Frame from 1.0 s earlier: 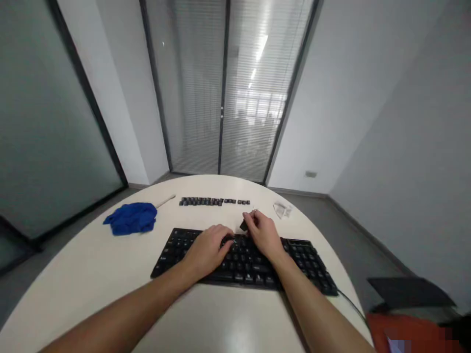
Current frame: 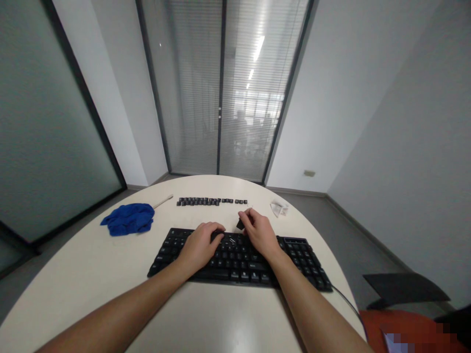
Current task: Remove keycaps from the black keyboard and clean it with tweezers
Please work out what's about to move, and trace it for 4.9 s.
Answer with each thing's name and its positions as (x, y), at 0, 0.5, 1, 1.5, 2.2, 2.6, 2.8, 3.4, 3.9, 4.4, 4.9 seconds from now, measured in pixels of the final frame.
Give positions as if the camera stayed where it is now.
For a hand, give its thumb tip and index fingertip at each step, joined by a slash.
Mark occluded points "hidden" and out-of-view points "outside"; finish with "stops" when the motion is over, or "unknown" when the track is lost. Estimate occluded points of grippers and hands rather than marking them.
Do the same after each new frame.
black keycap: (219, 233) (217, 233) (220, 230) (214, 229) (226, 212) (223, 203) (223, 203) (221, 204) stops
left hand: (221, 235)/(225, 233) (220, 234)/(223, 230) (219, 232)/(223, 229) (214, 231)/(218, 228) (226, 213)/(228, 214) (222, 204)/(224, 205) (221, 203)/(224, 204) (220, 203)/(223, 200) (230, 255)/(230, 234) (228, 254)/(229, 236) (229, 254)/(229, 240)

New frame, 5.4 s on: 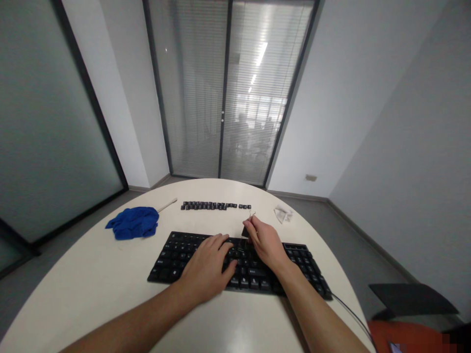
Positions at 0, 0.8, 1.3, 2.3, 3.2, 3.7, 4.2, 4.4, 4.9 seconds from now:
left hand: (234, 261)/(234, 246) (233, 261)/(234, 246) (233, 260)/(234, 246) (233, 261)/(235, 246) (233, 260)/(234, 246) (232, 257)/(235, 247) (233, 259)/(238, 251) (233, 259)/(238, 257) (234, 259)/(238, 256)
right hand: (245, 222)/(247, 232) (243, 224)/(245, 234) (241, 227)/(245, 238) (242, 223)/(242, 233) (247, 217)/(244, 227) (248, 216)/(245, 225) (244, 219)/(240, 226) stops

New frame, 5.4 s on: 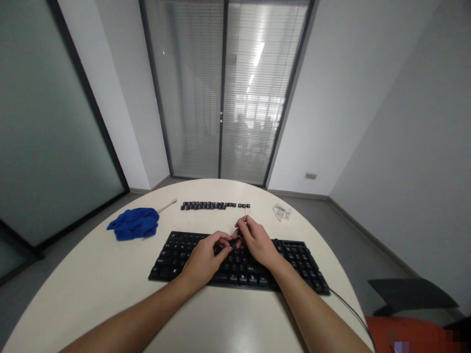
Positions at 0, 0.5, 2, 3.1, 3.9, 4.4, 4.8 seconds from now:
black keycap: (230, 243) (229, 248) (231, 251) (233, 251) (228, 236) (229, 216) (227, 220)
left hand: (230, 247)/(233, 243) (226, 255)/(236, 249) (232, 255)/(233, 254) (232, 257)/(232, 250) (229, 238)/(228, 233) (231, 221)/(229, 218) (228, 223)/(227, 218)

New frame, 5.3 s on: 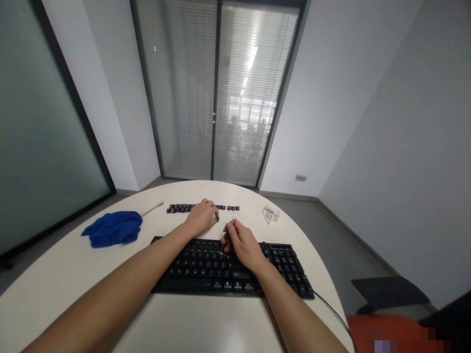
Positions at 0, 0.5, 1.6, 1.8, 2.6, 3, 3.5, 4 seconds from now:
black wire keycap puller: (228, 234) (229, 235) (232, 231) (238, 228) (229, 233) (232, 238) (232, 233) (231, 234)
left hand: (216, 219)/(217, 217) (217, 215)/(217, 213) (218, 233)/(216, 224) (221, 255)/(219, 239) (220, 255)/(222, 246) (220, 252)/(219, 245) (221, 254)/(223, 242) (222, 257)/(225, 242)
right hand: (227, 224)/(225, 232) (227, 224)/(224, 232) (231, 222)/(230, 232) (237, 217)/(235, 227) (225, 230)/(228, 240) (226, 238)/(228, 244) (227, 229)/(231, 239) (227, 230)/(230, 240)

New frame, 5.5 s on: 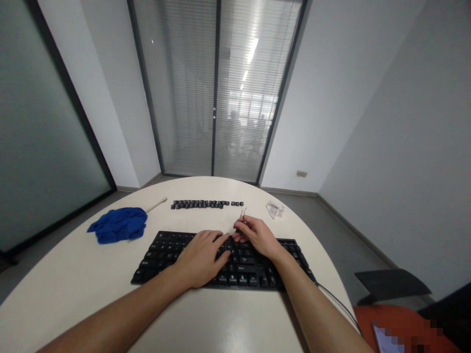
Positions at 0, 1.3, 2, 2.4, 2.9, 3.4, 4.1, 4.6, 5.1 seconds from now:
black keycap: hidden hidden hidden hidden (231, 248) (228, 244) (224, 239) stops
left hand: (230, 252)/(232, 238) (229, 254)/(232, 246) (233, 254)/(234, 252) (231, 253)/(231, 255) (229, 249)/(233, 250) (229, 248)/(231, 246) (226, 244)/(231, 241) (226, 243)/(231, 243) (224, 238)/(229, 239)

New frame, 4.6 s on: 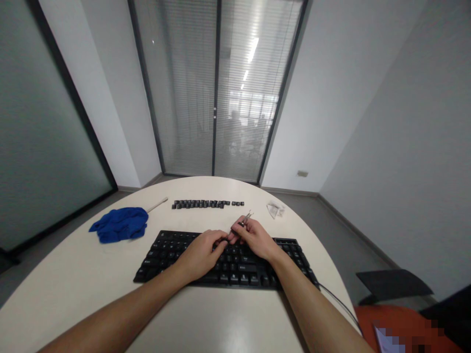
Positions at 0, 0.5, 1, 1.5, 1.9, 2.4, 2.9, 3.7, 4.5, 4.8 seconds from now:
black wire keycap puller: (241, 225) (240, 226) (242, 227) (245, 225) (253, 220) (249, 221) (249, 220) (249, 220) (250, 222) (246, 224)
black keycap: (224, 240) (224, 237) (228, 245) (228, 245) (227, 243) (223, 233) (231, 221) (229, 206) stops
left hand: (227, 242)/(232, 243) (225, 238)/(230, 239) (227, 248)/(233, 244) (226, 248)/(232, 244) (226, 246)/(231, 243) (220, 235)/(225, 231) (230, 222)/(232, 220) (227, 207)/(230, 206) (242, 262)/(237, 240) (236, 260)/(233, 237)
right hand: (232, 224)/(233, 233) (234, 223)/(235, 231) (239, 217)/(238, 225) (240, 216)/(241, 224) (248, 214)/(249, 224) (244, 217)/(245, 228) (245, 216)/(246, 227) (245, 216)/(246, 228) (247, 214)/(246, 227) (243, 216)/(241, 228)

